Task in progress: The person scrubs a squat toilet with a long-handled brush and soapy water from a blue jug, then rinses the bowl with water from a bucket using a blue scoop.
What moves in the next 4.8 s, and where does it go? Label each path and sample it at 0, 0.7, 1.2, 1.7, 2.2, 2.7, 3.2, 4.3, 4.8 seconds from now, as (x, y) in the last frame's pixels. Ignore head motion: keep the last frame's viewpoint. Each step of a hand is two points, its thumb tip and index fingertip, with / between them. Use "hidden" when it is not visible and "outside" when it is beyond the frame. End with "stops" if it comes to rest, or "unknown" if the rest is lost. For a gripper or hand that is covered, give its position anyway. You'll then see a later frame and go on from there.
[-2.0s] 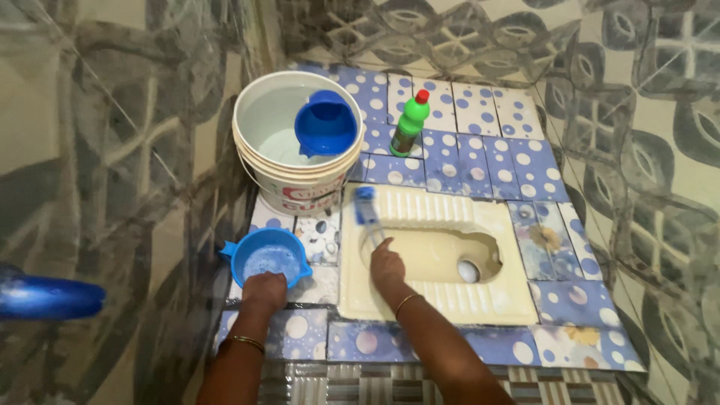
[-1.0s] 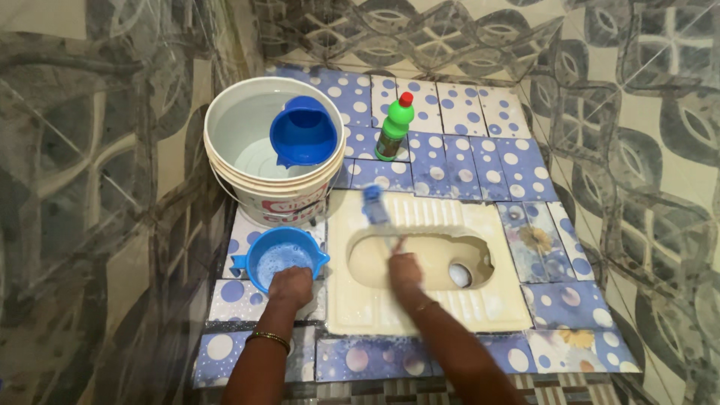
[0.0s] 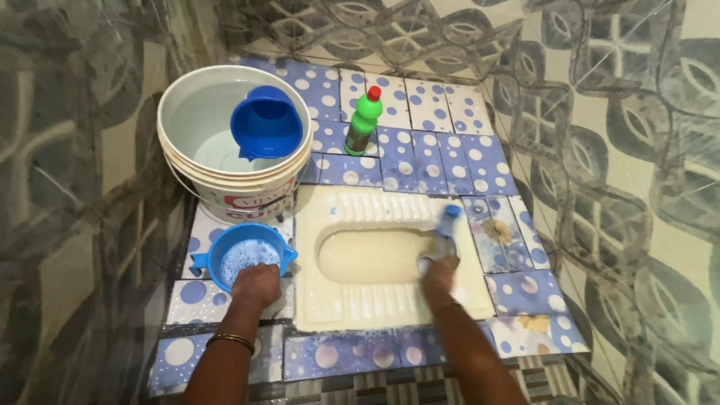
long-handled blue toilet brush: (444, 242) (435, 241) (438, 236) (453, 222) (514, 312) (497, 260) (507, 228) (584, 289) (541, 217)
left hand: (269, 284)/(271, 278) (272, 287)/(273, 279) (260, 254)/(262, 259) (468, 191)/(462, 196) (308, 258)/(279, 245) (264, 283)/(257, 277) (264, 286)/(256, 281) (271, 285)/(258, 281) (271, 282)/(257, 277)
right hand: (435, 264)/(448, 242) (430, 258)/(444, 240) (438, 266)/(452, 246) (443, 209)/(437, 212) (541, 358)/(530, 320) (509, 293)/(510, 269) (510, 251)/(513, 225) (617, 340)/(612, 320) (558, 253)/(550, 239)

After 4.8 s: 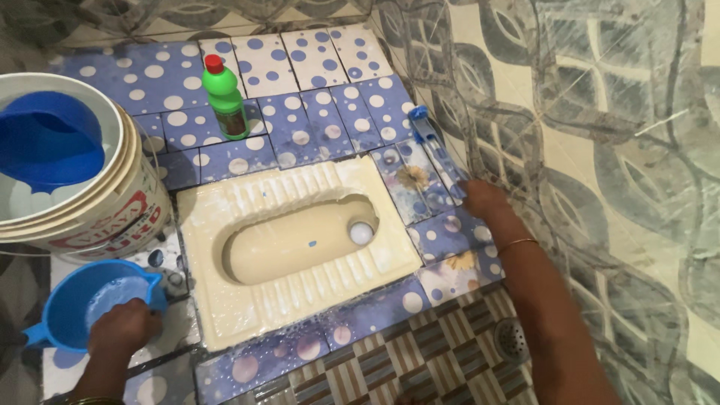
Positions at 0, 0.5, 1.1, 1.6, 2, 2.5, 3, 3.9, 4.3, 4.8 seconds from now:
long-handled blue toilet brush: (448, 166) (502, 230) (519, 285) (459, 181) (505, 265) (272, 217) (374, 191) (218, 266) (330, 235) (355, 235)
right hand: (470, 201)/(461, 188) (542, 289)/(528, 260) (560, 362)/(548, 337) (477, 230)/(479, 213) (539, 342)/(522, 305) (323, 259)/(308, 232) (373, 235)/(374, 221) (261, 337)/(255, 304) (322, 314)/(335, 272) (345, 304)/(357, 268)

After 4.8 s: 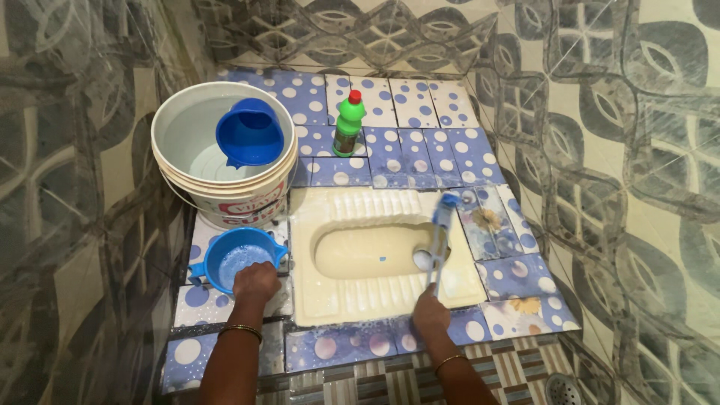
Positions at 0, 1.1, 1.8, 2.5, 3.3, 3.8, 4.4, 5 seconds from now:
long-handled blue toilet brush: (438, 250) (353, 226) (320, 249) (417, 314) (423, 295) (520, 308) (439, 314) (386, 293)
right hand: (420, 309)/(435, 279) (376, 276)/(377, 258) (336, 300)/(346, 277) (455, 314)/(455, 322) (451, 306)/(449, 299) (543, 321)/(548, 322) (472, 324)/(466, 315) (427, 314)/(427, 311)

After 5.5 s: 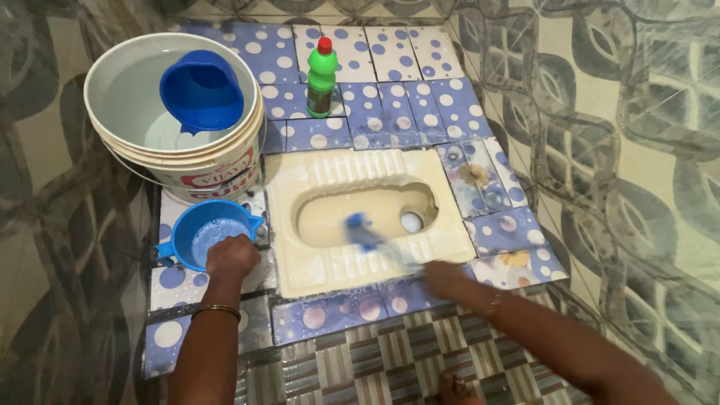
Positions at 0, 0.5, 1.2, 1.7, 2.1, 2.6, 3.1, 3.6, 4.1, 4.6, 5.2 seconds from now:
long-handled blue toilet brush: (397, 254) (445, 252) (331, 224) (345, 190) (324, 197) (332, 194) (344, 199) (345, 202) (306, 206) (427, 251) (368, 258)
right hand: (426, 287)/(432, 284) (479, 296)/(481, 280) (326, 219)/(320, 222) (339, 179)/(339, 185) (317, 187)/(321, 187) (324, 186)/(326, 187) (339, 187)/(344, 186) (342, 193)/(346, 192) (287, 202)/(289, 200) (452, 282)/(443, 259) (400, 304)/(396, 284)

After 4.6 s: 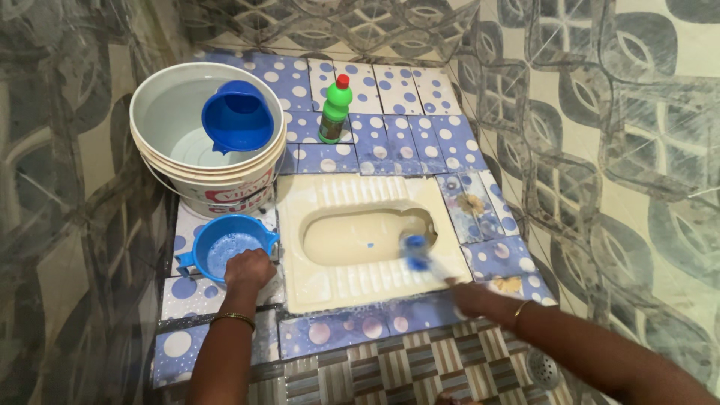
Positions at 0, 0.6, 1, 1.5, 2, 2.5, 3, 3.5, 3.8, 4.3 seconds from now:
long-handled blue toilet brush: (436, 271) (380, 276) (471, 248) (486, 289) (344, 222) (434, 214) (379, 212) (329, 223) (399, 212) (308, 232)
right hand: (461, 302)/(452, 279) (411, 322)/(407, 302) (494, 276)/(487, 255) (516, 339)/(508, 306) (355, 262)/(356, 236) (429, 241)/(442, 221) (393, 246)/(390, 222) (348, 265)/(344, 237) (405, 249)/(408, 222) (335, 275)/(330, 246)

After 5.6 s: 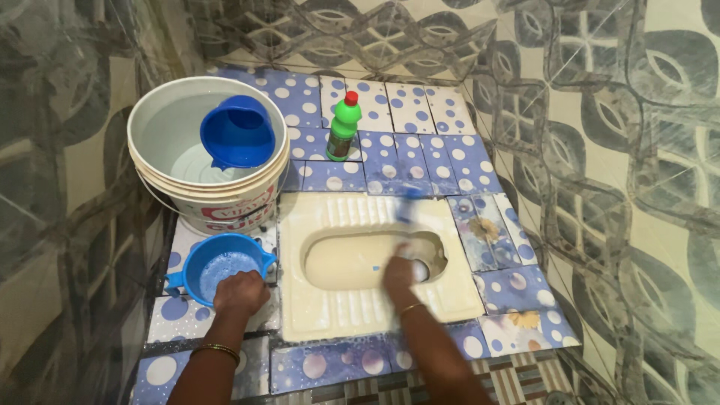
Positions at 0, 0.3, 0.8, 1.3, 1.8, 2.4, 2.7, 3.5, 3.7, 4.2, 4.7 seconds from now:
long-handled blue toilet brush: (404, 231) (339, 242) (375, 241) (442, 250) (341, 282) (330, 256) (382, 239) (399, 242) (336, 247) (359, 253) (379, 248)
right hand: (393, 265)/(405, 240) (362, 286)/(354, 256) (376, 287)/(375, 261) (428, 284)/(445, 258) (343, 306)/(344, 284) (324, 245)/(327, 244) (385, 232)/(380, 236) (390, 233)/(392, 228) (329, 239)/(331, 241) (351, 245)/(357, 246) (368, 238)/(374, 236)

